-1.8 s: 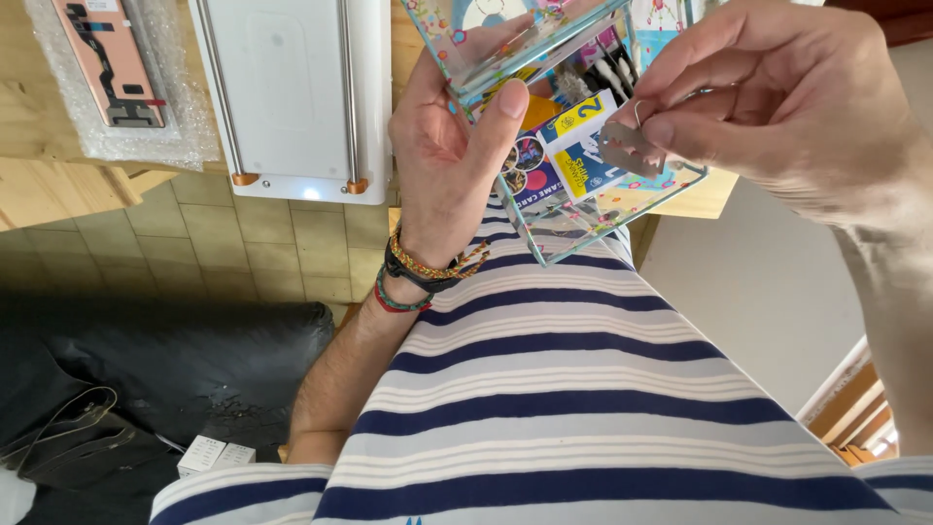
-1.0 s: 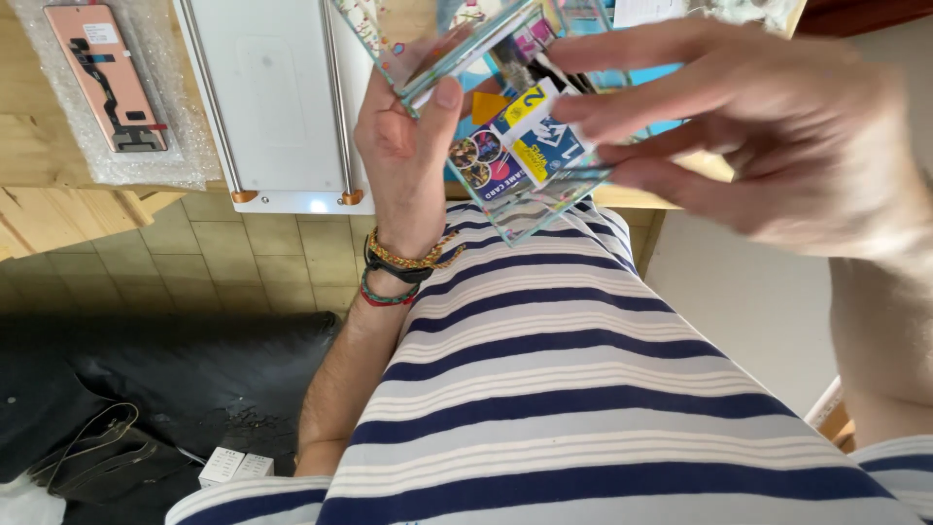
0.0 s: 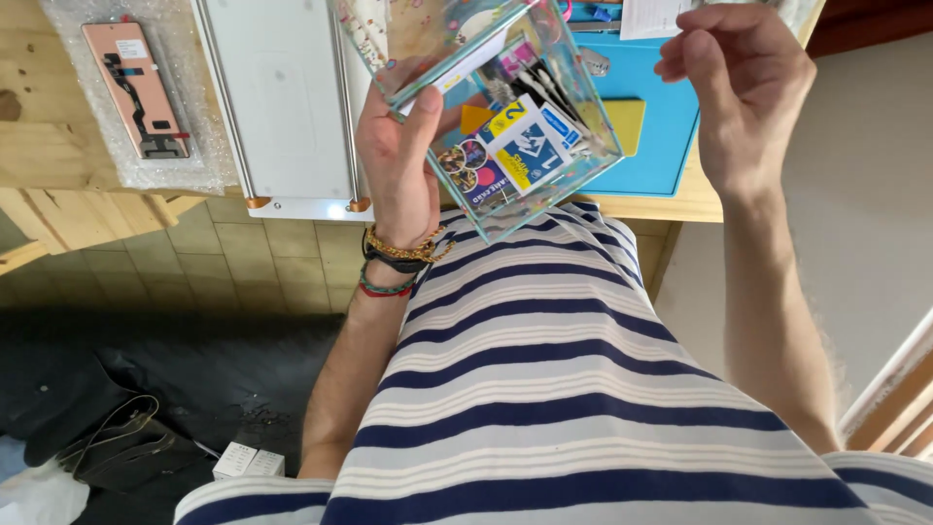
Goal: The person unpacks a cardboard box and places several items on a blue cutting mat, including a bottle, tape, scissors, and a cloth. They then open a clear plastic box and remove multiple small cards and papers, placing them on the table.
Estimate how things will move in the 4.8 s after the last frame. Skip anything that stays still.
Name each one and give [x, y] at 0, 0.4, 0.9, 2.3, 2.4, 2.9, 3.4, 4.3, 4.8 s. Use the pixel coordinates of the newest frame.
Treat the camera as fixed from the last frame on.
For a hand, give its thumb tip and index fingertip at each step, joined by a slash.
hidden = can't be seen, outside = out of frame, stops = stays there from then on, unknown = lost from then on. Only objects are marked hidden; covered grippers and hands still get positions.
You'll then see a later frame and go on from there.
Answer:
clear plastic box with flowered lid: [513, 124] [549, 145] [575, 154] [563, 151] [567, 156] [583, 157] [571, 131] [565, 125] [590, 167]
left hand: [432, 97]/[428, 61] [460, 129]/[473, 72] [509, 161]/[495, 88] [431, 125]/[472, 58] [427, 121]/[479, 59] [433, 108]/[489, 106] [496, 133]/[479, 132] [460, 116]/[470, 30] [498, 146]/[526, 67]
right hand: [691, 35]/[683, 24] [659, 119]/[660, 49] [701, 138]/[702, 80] [674, 126]/[673, 67] [675, 124]/[673, 69] [679, 121]/[687, 76] [676, 84]/[647, 70] [681, 78]/[653, 67] [614, 156]/[634, 86]

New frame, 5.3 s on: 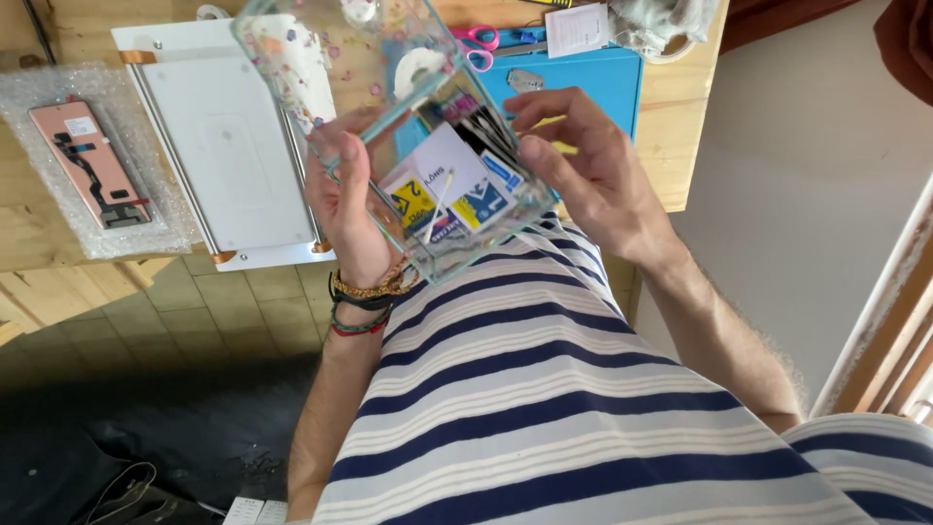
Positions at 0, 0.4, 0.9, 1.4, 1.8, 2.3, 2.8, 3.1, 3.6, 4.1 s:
clear plastic box with flowered lid: [455, 172] [446, 149] [456, 147] [423, 151] [425, 165] [431, 149] [452, 159] [449, 158] [434, 163] [411, 153]
yellow plastic strip: hidden hidden hidden hidden hidden hidden [399, 120] [399, 120] [419, 98] [737, 21]
small blue plastic pick: hidden hidden hidden hidden hidden hidden [506, 64] [536, 116] hidden hidden
white card with black lettering: [442, 172] [442, 172] [377, 230] [385, 235] stops
purple game card with magnetic stripe: [442, 229] [428, 232] [409, 237] [389, 251] stops
left hand: [352, 139]/[370, 127] [359, 152]/[348, 108] [339, 166]/[348, 125] [353, 171]/[367, 133] [353, 168]/[369, 137] [366, 163]/[380, 133] [352, 157]/[361, 122] [347, 153]/[358, 117] [350, 152]/[366, 126] [296, 157]/[307, 131]
right hand: [530, 145]/[522, 126] [473, 180]/[484, 118] [438, 262]/[417, 253] [472, 189]/[455, 121] [470, 113]/[446, 100] [422, 142]/[441, 164] [486, 47]/[502, 42] [519, 104]/[501, 110] [432, 128]/[444, 157] outside/[797, 25]

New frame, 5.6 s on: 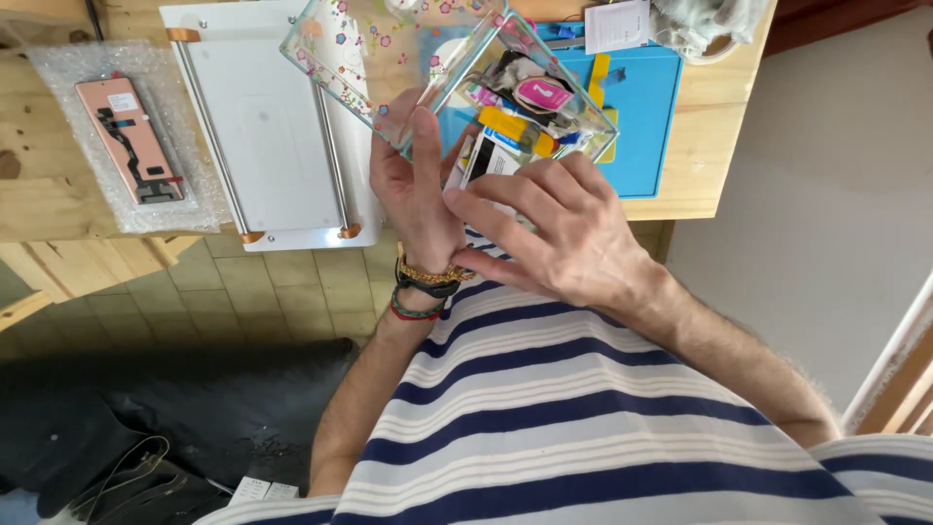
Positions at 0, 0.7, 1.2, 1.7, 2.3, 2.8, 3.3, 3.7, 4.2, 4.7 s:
clear plastic box with flowered lid: [518, 117] [494, 124] [498, 127] [479, 140] [486, 130] [490, 136] [481, 144] [484, 154] [486, 157] [486, 177]
white card with black lettering: hidden [469, 251] [486, 248] [486, 248] [486, 248] [497, 200] [494, 168] [488, 181] [488, 181] [465, 177]
purple game card with magnetic stripe: [490, 160] [470, 215] [488, 195] [488, 195] [476, 208] [486, 184] [496, 159] [504, 138] stops
left hand: [418, 115]/[429, 95] [391, 133]/[400, 105] [409, 137]/[418, 109] [400, 146]/[414, 113] [378, 142]/[390, 104] [382, 140]/[388, 113] [398, 136]/[405, 102] [387, 123]/[375, 68] [403, 125]/[412, 79] [420, 133]/[431, 90]
right hand: [449, 263]/[464, 195] [490, 293]/[498, 243] [517, 163]/[521, 131] [526, 109]/[513, 78] [480, 217]/[472, 182] [505, 207]/[493, 184] [507, 143]/[492, 112] [558, 142]/[528, 83] [521, 170]/[523, 115] [487, 132]/[505, 131]

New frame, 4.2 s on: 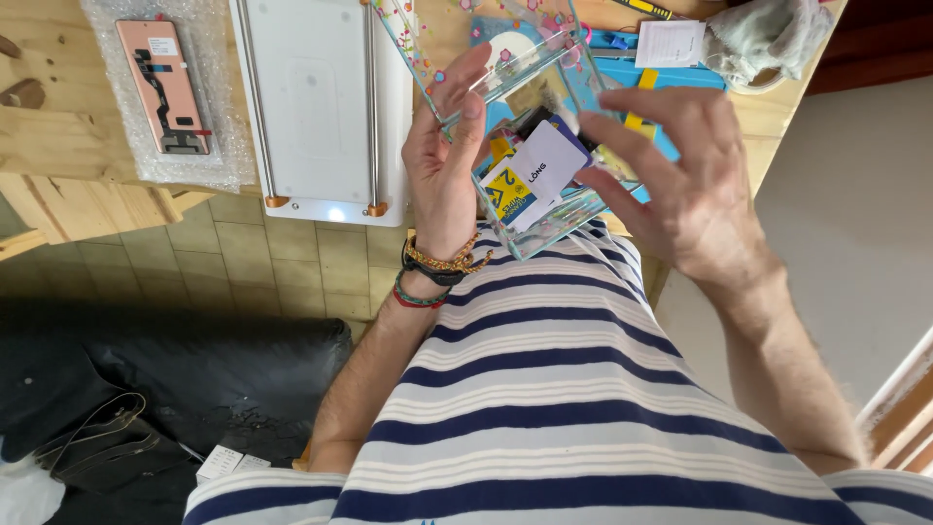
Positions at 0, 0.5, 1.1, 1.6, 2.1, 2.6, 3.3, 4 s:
clear plastic box with flowered lid: [547, 146] [541, 167] [550, 153] [555, 152] [558, 150] [568, 161] [551, 121] [567, 99]
white card with black lettering: [542, 172] [519, 164] [824, 39] [688, 85] [669, 47] stops
left hand: [471, 102]/[484, 57] [485, 112]/[500, 71] [477, 100]/[495, 61] [480, 96]/[492, 62] [490, 96]/[503, 59] [440, 129]/[510, 76] [501, 112]/[464, 46] [530, 142]/[493, 68]
right hand: [575, 165]/[592, 109] [546, 123]/[566, 123] [825, 50]/[858, 54] [712, 92]/[716, 83] [722, 80]/[678, 82] [687, 117]/[590, 102] [575, 141]/[590, 78] [610, 121]/[655, 31]

